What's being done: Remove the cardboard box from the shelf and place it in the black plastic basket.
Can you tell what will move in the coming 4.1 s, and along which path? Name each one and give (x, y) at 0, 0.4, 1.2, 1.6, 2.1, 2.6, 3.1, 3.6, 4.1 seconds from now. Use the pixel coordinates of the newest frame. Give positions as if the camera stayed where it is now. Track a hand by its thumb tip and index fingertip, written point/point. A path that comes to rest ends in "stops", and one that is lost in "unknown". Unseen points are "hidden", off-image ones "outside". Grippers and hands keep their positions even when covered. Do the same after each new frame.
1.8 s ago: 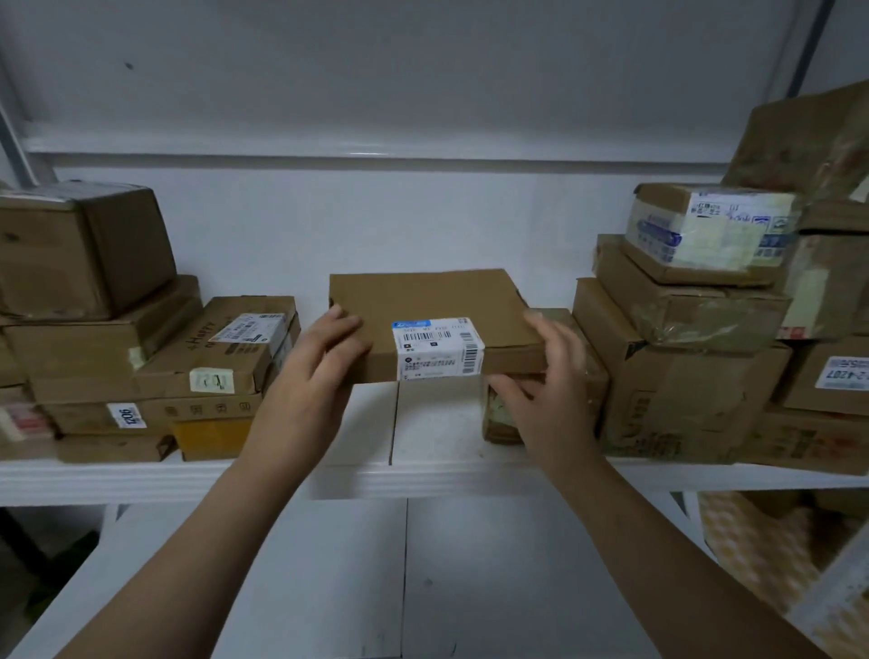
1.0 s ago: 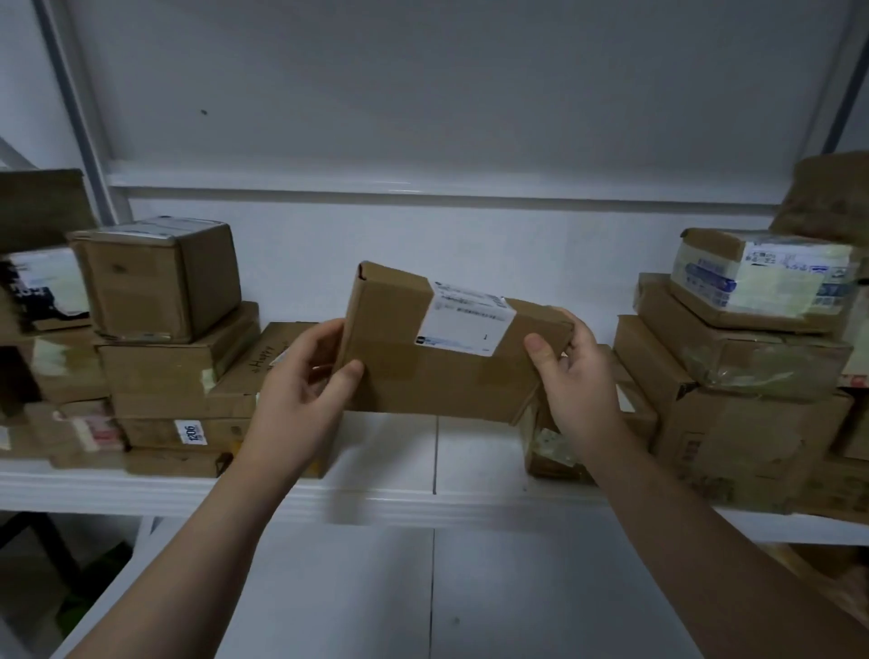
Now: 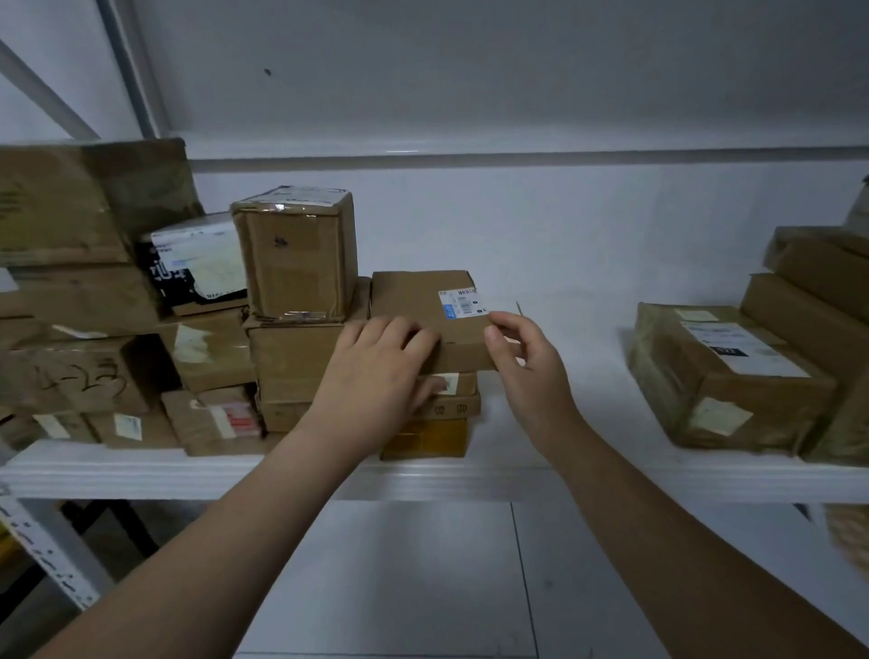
taped cardboard box labeled 122: (726, 376) (726, 376) (723, 372) (715, 356) (684, 341) (713, 373) (718, 391) (772, 509) outside
left hand: (441, 380)/(423, 345) (471, 355)/(459, 335) (740, 378)/(718, 333) (732, 381)/(706, 366) (711, 425)/(665, 357) (714, 419)/(667, 321) (685, 429)/(651, 358) (660, 499)/(651, 444) outside
right hand: (490, 327)/(485, 311) (531, 333)/(522, 319) (811, 399)/(809, 368) (813, 388)/(815, 363) (777, 391)/(798, 369) (735, 450)/(803, 342) (747, 466)/(826, 386) outside outside

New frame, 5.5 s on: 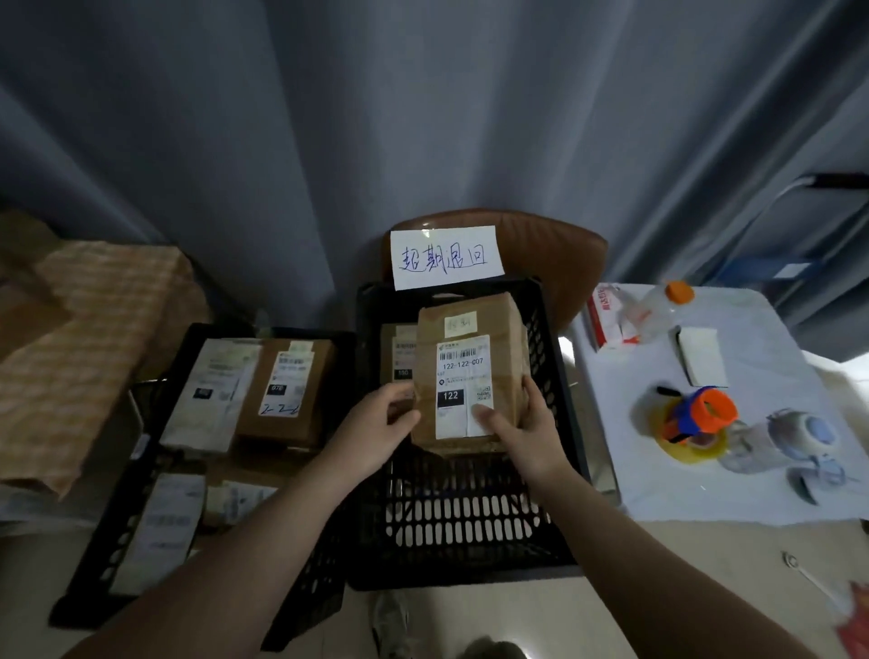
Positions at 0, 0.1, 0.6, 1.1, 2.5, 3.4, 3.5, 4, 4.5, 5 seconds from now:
taped cardboard box labeled 122: (471, 372) (476, 362) (469, 363) (470, 365) (575, 522) hidden hidden hidden hidden hidden
left hand: (418, 408)/(416, 379) (423, 392)/(417, 366) (428, 385)/(434, 361) (425, 410)/(426, 382) outside/(63, 649) unknown
right hand: (468, 407)/(514, 370) (473, 386)/(522, 357) (485, 385)/(504, 353) (485, 412)/(472, 372) (270, 599)/(235, 494) unknown

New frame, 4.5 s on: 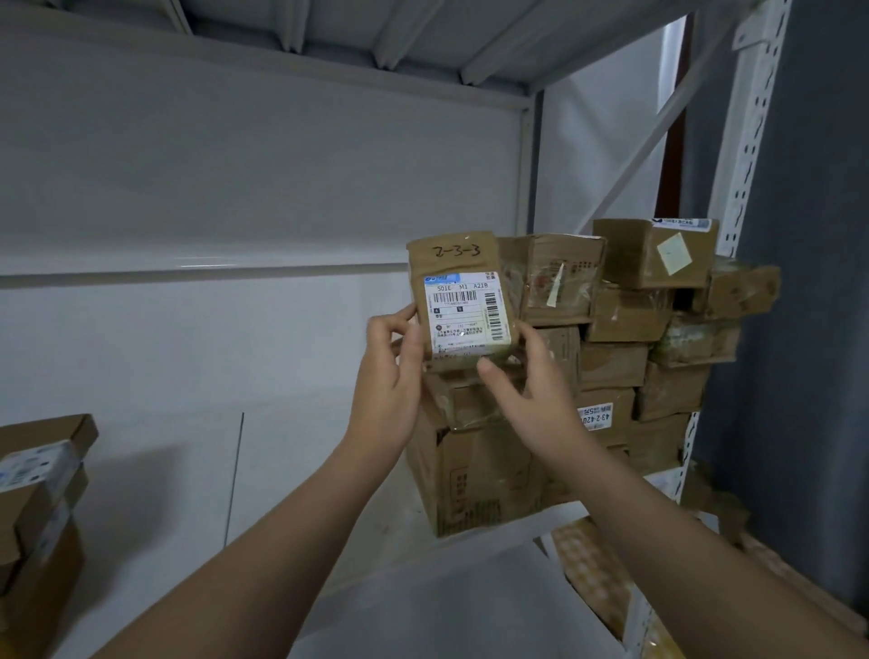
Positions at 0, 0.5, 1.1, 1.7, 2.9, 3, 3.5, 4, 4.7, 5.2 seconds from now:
small cardboard box marked 2-3-3: (462, 299) (381, 308) (336, 377) (72, 429) outside outside stops
long narrow cardboard box: (464, 394) (464, 394) (464, 394) (464, 394) (464, 394) (464, 394) (464, 394) (471, 371) (318, 419) (206, 436)
left hand: (421, 325)/(423, 330) (314, 356)/(321, 333) (273, 390)/(278, 350) outside outside outside (367, 431)/(359, 388) (473, 433)/(475, 375) (231, 500)/(218, 417) (136, 521)/(91, 428)
right hand: (477, 359)/(499, 316) (420, 403)/(431, 332) (387, 405)/(388, 360) (23, 521)/(55, 418) outside/(4, 358) (48, 436)/(89, 359) (431, 420)/(438, 375) (541, 434)/(528, 383) (376, 426)/(356, 362) (298, 415)/(282, 357)

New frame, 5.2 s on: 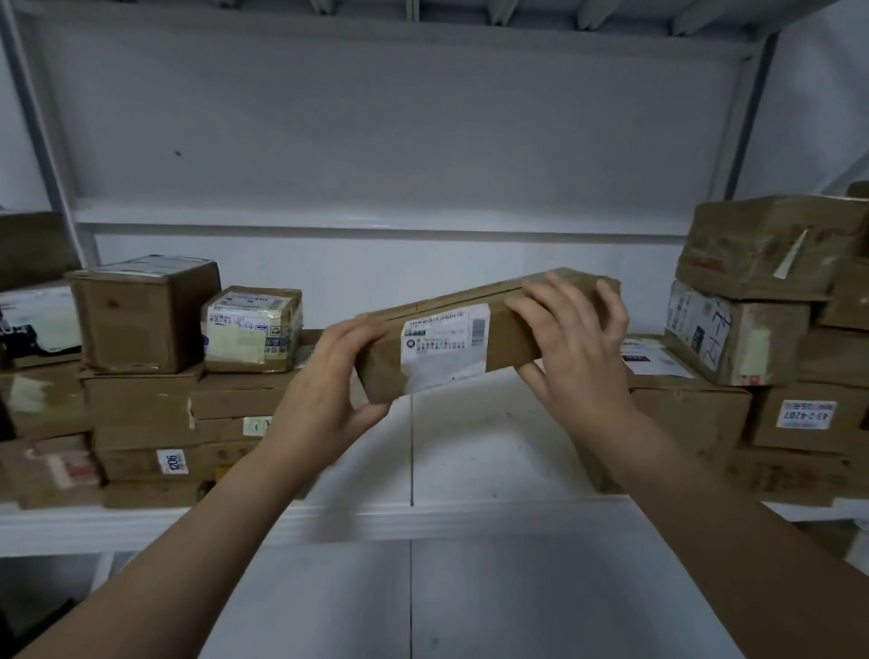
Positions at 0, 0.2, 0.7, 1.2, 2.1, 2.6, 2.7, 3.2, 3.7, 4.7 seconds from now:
long narrow cardboard box: (482, 336) (461, 338) (404, 399) (354, 444) (349, 485) stops
cardboard box marked 4-3-11: (771, 247) (771, 247) (771, 247) (771, 247) (771, 247) (771, 247) (786, 247) (792, 211) (765, 220) (397, 376)
left hand: (403, 398)/(390, 324) (397, 377)/(362, 302) (424, 462)/(414, 392) (377, 515)/(385, 473) (537, 462)/(525, 433) (759, 297)/(749, 231) (798, 260)/(784, 174) (800, 233)/(775, 232) (730, 272)/(733, 227) (356, 407)/(346, 380)
right hand: (517, 344)/(516, 291) (507, 318)/(500, 290) (445, 383)/(435, 388) (433, 464)/(419, 456) (621, 438)/(612, 435) (815, 307)/(814, 272) (838, 277)/(844, 239) outside (816, 288)/(861, 236) (410, 418)/(415, 362)

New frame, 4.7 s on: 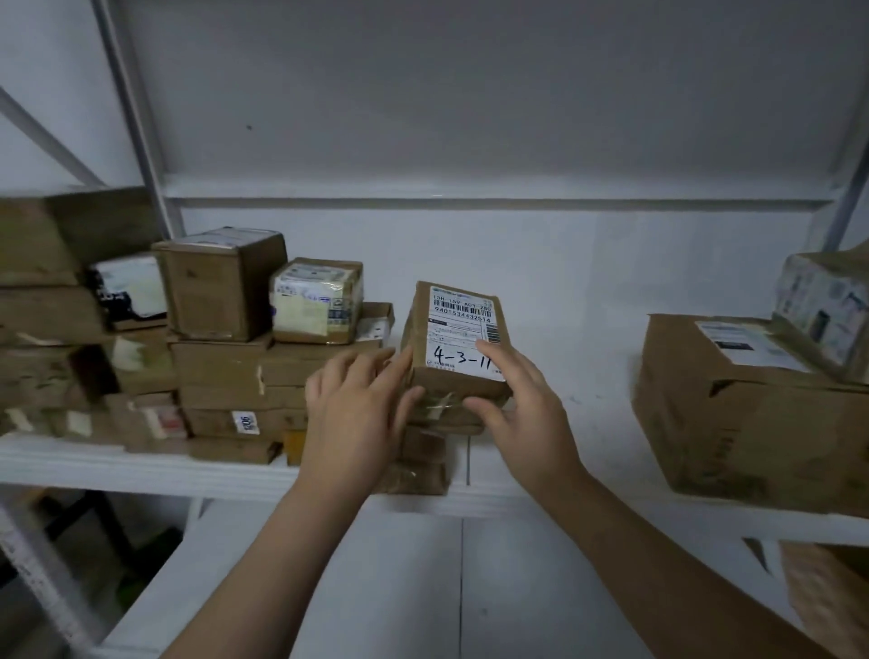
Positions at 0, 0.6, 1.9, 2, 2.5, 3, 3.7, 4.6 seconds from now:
cardboard box marked 4-3-11: (456, 353) (425, 378) (415, 380) stops
taped cardboard box labeled 070: (826, 312) (826, 312) (826, 312) (826, 312) (843, 308) (728, 271) (589, 280) (411, 307)
left hand: (414, 385)/(404, 356) (344, 386)/(351, 358) (676, 392)/(665, 368) (728, 388)/(715, 364) (802, 379)/(778, 346) (766, 321)/(702, 253) (593, 319)/(547, 269) (370, 315)/(366, 284)
right hand: (469, 399)/(476, 340) (434, 392)/(444, 353) (776, 368)/(781, 325) (840, 351)/(862, 302) (857, 310)/outside (844, 319)/outside (617, 336)/(666, 285) (403, 317)/(428, 267)

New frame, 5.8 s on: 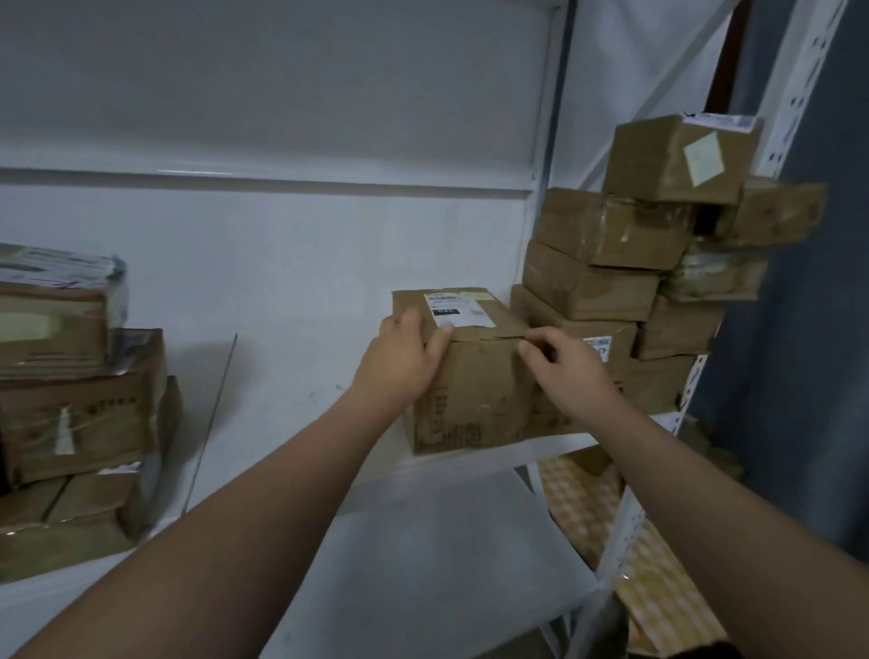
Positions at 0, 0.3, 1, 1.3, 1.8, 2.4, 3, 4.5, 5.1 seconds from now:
large cardboard box labeled 032: (466, 370) (449, 357) (365, 347) (387, 428) outside hidden hidden outside outside
left hand: (449, 321)/(422, 309) (408, 344)/(401, 340) (333, 434)/(244, 342) (315, 525)/(224, 432) outside unknown
right hand: (521, 340)/(521, 333) (510, 323)/(525, 315) (393, 440)/(437, 357) (360, 552)/(468, 489) outside unknown

